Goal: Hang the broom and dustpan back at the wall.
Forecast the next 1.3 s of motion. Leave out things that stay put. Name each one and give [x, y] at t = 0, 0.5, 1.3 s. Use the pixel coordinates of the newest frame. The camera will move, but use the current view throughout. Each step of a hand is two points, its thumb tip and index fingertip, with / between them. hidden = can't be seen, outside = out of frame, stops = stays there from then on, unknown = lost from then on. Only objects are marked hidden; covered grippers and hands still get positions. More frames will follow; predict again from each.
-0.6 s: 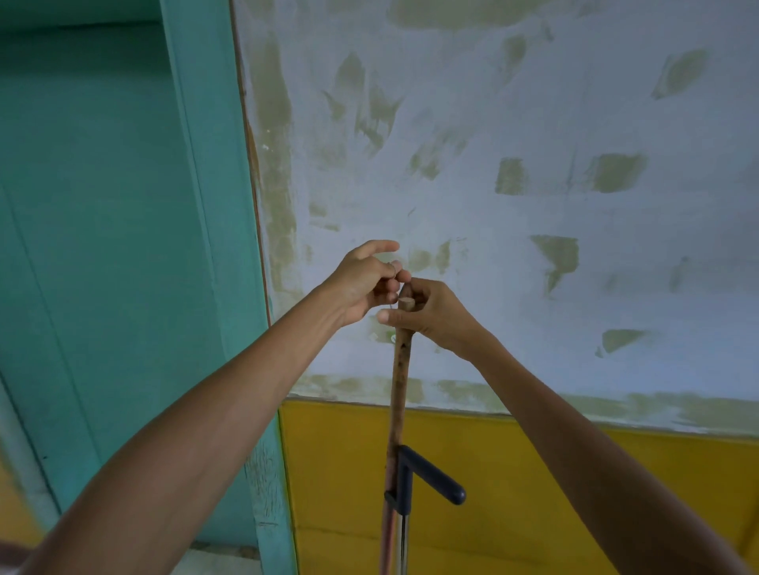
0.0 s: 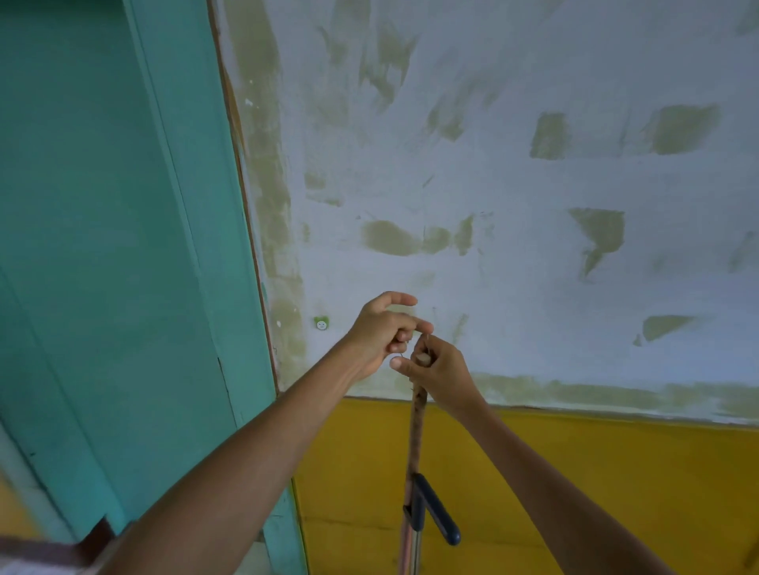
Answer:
broom with clipped-on dustpan: [413, 480] [413, 435] [394, 432]
left hand: [407, 332]/[412, 309] [401, 334]/[397, 322] [399, 344]/[396, 344]
right hand: [389, 362]/[422, 366] [417, 345]/[412, 360] [412, 359]/[408, 373]

